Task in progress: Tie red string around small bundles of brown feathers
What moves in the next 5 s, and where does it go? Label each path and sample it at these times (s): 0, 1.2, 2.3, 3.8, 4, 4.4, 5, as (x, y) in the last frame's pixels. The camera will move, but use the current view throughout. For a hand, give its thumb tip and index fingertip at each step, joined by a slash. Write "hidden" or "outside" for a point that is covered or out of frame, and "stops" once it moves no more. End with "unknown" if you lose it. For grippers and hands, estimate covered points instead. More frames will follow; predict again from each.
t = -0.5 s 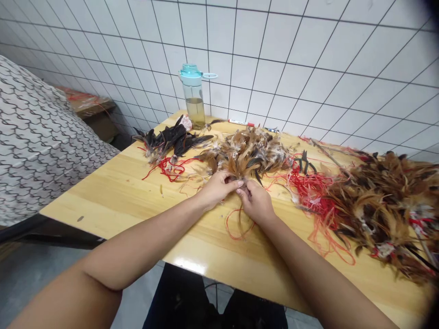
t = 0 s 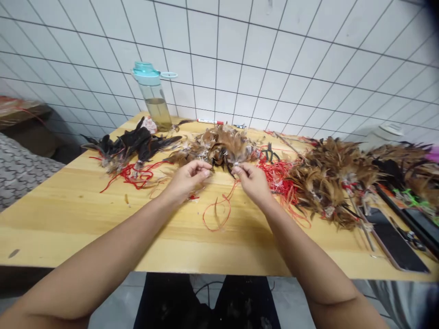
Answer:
small tuft of brown-grey feathers: hidden hidden hidden (197, 164) (209, 173) (215, 172) (221, 174)
left hand: (213, 172)/(211, 169) (203, 172)/(202, 168) (189, 164)/(193, 162) (191, 155)/(197, 156) (200, 162)/(206, 164) (200, 160)/(208, 161) (206, 164)/(212, 165)
right hand: (235, 168)/(232, 174) (358, 247)/(351, 244) (222, 188)/(217, 187) (224, 180)/(223, 171) (221, 183)/(221, 172) (224, 180)/(220, 187) (223, 176)/(219, 178)

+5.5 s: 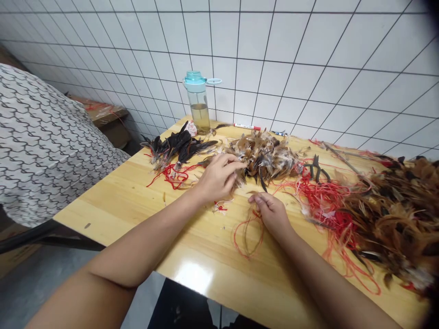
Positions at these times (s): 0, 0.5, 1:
left hand: (235, 175)/(246, 169) (249, 188)/(248, 192) (247, 191)/(247, 195)

